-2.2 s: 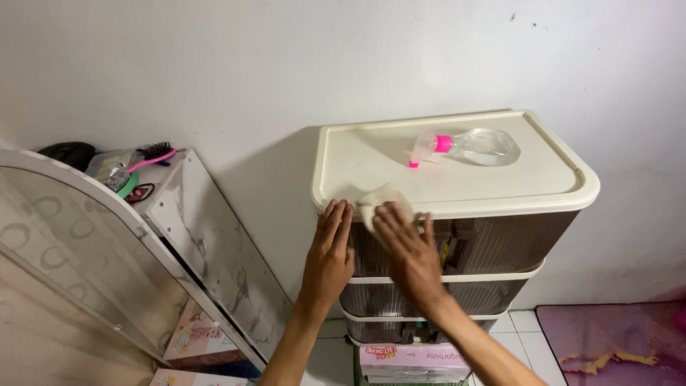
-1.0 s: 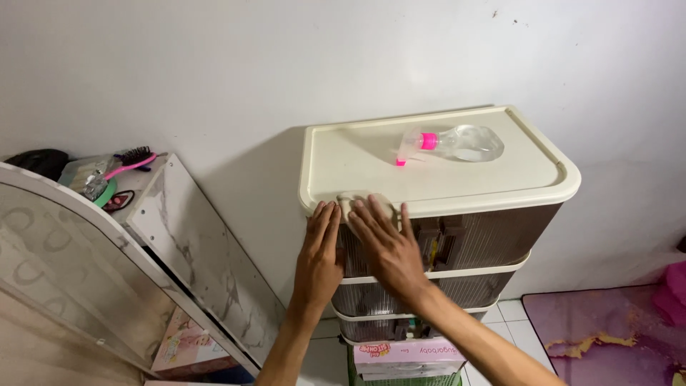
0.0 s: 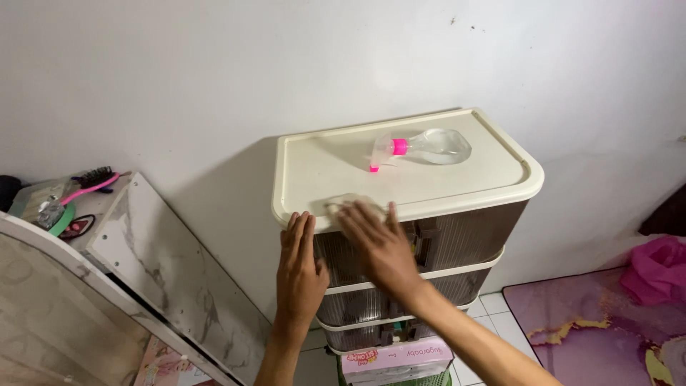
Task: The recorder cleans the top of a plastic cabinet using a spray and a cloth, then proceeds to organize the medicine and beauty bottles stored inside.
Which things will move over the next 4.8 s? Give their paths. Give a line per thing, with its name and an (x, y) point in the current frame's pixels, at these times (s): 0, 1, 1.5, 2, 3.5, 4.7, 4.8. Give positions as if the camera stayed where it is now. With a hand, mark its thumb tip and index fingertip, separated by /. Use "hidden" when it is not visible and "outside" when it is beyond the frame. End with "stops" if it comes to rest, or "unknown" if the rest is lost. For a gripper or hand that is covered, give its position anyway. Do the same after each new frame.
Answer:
beige cloth: (354, 207) (408, 210) (422, 204) (430, 206) (310, 215) (401, 214) (399, 214)
clear spray bottle with pink collar: (431, 146) (431, 146) (431, 146) (431, 146) (431, 146) (460, 138) (483, 124)
left hand: (314, 257)/(309, 217) (310, 256)/(302, 219) (347, 258)/(326, 215) (319, 265)/(298, 221) (318, 233)/(312, 208) (396, 236)/(398, 202) (396, 236)/(398, 202)
right hand: (359, 250)/(341, 212) (422, 243)/(400, 211) (414, 240)/(409, 203) (426, 244)/(417, 203) (420, 228)/(420, 204) (448, 157)/(463, 125) (467, 146)/(485, 127)

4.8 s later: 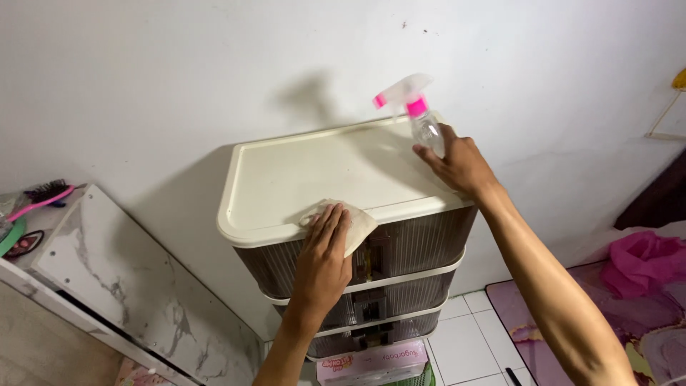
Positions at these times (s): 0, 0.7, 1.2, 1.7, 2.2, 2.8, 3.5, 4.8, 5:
beige cloth: (345, 222) (351, 225) (400, 229) (460, 199) (327, 226) (455, 205) (302, 246) (414, 261) (434, 221)
clear spray bottle with pink collar: (426, 129) (447, 143) (450, 135) stops
left hand: (343, 244)/(343, 210) (342, 241)/(349, 210) (341, 249)/(335, 229) (303, 267)/(276, 230) (292, 273)/(276, 230) (292, 270)/(265, 233) (293, 278)/(255, 232) (403, 246)/(400, 239) (423, 206)/(416, 194)
right hand: (413, 151)/(433, 130) (431, 184)/(461, 141) (419, 227)/(416, 216) (447, 211)/(438, 189) (323, 246)/(300, 220) (440, 217)/(429, 199) (313, 261)/(303, 234) (435, 258)/(430, 239) (449, 205)/(452, 185)

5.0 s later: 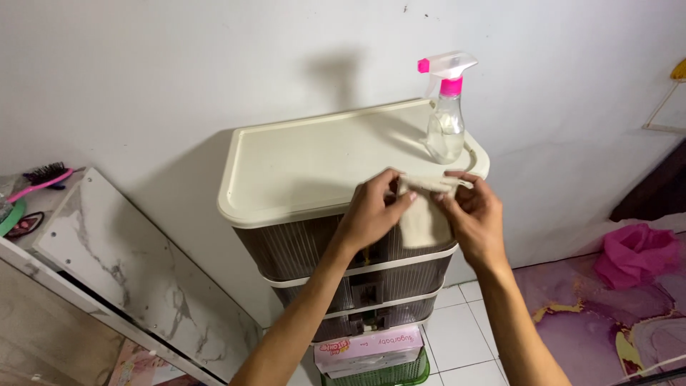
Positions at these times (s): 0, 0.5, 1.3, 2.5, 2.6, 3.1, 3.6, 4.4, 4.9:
beige cloth: (427, 209) (426, 169) (428, 174) stops
brown ribbed cabinet door: (292, 249) (292, 249) (292, 249) (285, 252) (279, 253) (275, 249) (275, 247) (250, 254) (251, 244)
brown ribbed cabinet door: (394, 247) (394, 247) (394, 247) (442, 221) (446, 220) (470, 219) stops
left hand: (416, 193)/(410, 182) (418, 160)/(405, 152) (356, 239)/(348, 241) (332, 249)/(317, 253) (327, 251)/(311, 256) (306, 257)/(288, 263) (307, 258)/(289, 258) (251, 258)/(240, 244) (253, 257)/(232, 236)
right hand: (441, 193)/(445, 174) (443, 169)/(440, 156) (400, 250)/(405, 239) (409, 241)/(421, 240) (417, 238)/(432, 238) (470, 223)/(478, 213) (403, 270)/(406, 252) (351, 278)/(351, 262) (359, 279)/(357, 261)

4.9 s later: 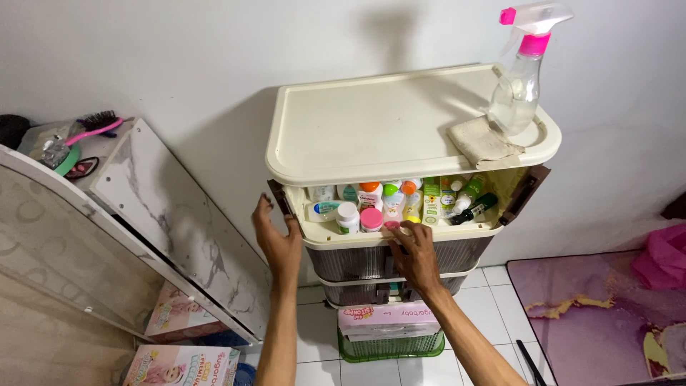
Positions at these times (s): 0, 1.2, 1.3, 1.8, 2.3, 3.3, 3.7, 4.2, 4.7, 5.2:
brown ribbed cabinet door: (356, 294) (356, 294) (356, 294) (356, 294) (356, 294) (377, 289) (370, 282) (340, 289) stops
brown ribbed cabinet door: (409, 289) (409, 289) (409, 289) (409, 289) (409, 289) (447, 278) (445, 275) (422, 287) stops
left hand: (290, 216)/(271, 193) (386, 245)/(385, 231) (386, 247)/(385, 232) (393, 260)/(386, 241) (380, 288)/(374, 280) (399, 275)/(390, 273) (399, 275)/(393, 274) (397, 273)/(390, 273) (398, 257)/(388, 253) (384, 250)/(375, 239)
right hand: (392, 246)/(392, 228) (491, 227)/(516, 210) (489, 235)/(508, 223) (458, 281)/(459, 275) (435, 288)/(439, 283) (409, 275)/(420, 274) (408, 275)/(416, 272) (419, 275)/(425, 271) (413, 257)/(422, 253) (415, 254)/(416, 233)

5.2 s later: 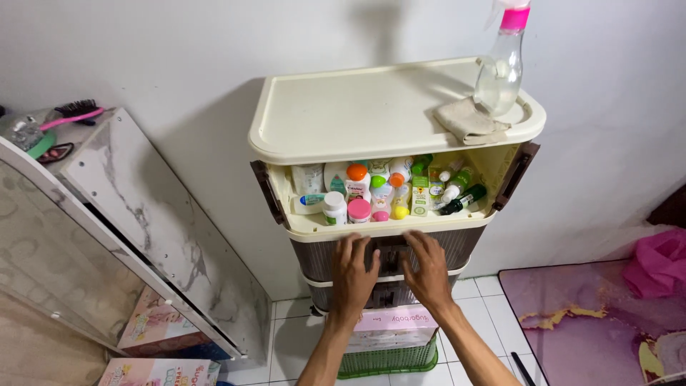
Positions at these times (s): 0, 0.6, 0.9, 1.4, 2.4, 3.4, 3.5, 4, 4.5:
left hand: (376, 250)/(367, 239) (374, 270)/(358, 232) (376, 268)/(358, 231) (380, 269)/(360, 231) (408, 182)/(402, 179) (412, 189)/(401, 178) (412, 189)/(399, 173) (451, 217)/(453, 204) (461, 214)/(448, 212)
right hand: (407, 256)/(408, 233) (397, 254)/(393, 227) (398, 254)/(393, 225) (397, 259)/(395, 224) (429, 222)/(427, 213) (427, 225)/(426, 219) (435, 226)/(434, 218) (467, 226)/(464, 215) (472, 228)/(468, 217)

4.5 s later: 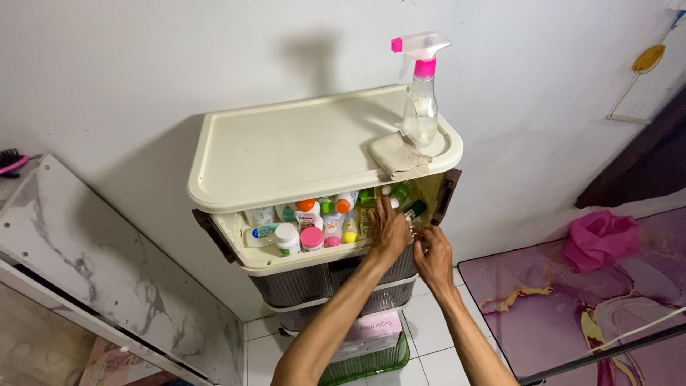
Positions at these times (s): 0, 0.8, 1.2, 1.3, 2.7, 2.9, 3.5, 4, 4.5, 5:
dark green bottle with black cap: (415, 210) (400, 224) (415, 227) (422, 227) (329, 229) (282, 214) (234, 152) (233, 137) (233, 121) (230, 122)
left hand: (409, 224)/(398, 223) (397, 224)/(395, 215) (391, 220)/(395, 217) (392, 224)/(394, 218) (317, 255)/(314, 231) (288, 240)/(280, 217) (240, 171)/(234, 160) (239, 155)/(229, 144) (239, 137)/(229, 126) (229, 159)/(216, 147)
right hand: (418, 239)/(414, 228) (401, 237)/(401, 214) (412, 235)/(417, 217) (418, 234)/(426, 217) (328, 238)/(332, 213) (287, 230)/(289, 204) (254, 177)/(248, 161) (243, 178)/(239, 165) (244, 164)/(242, 145) (288, 194)/(283, 174)

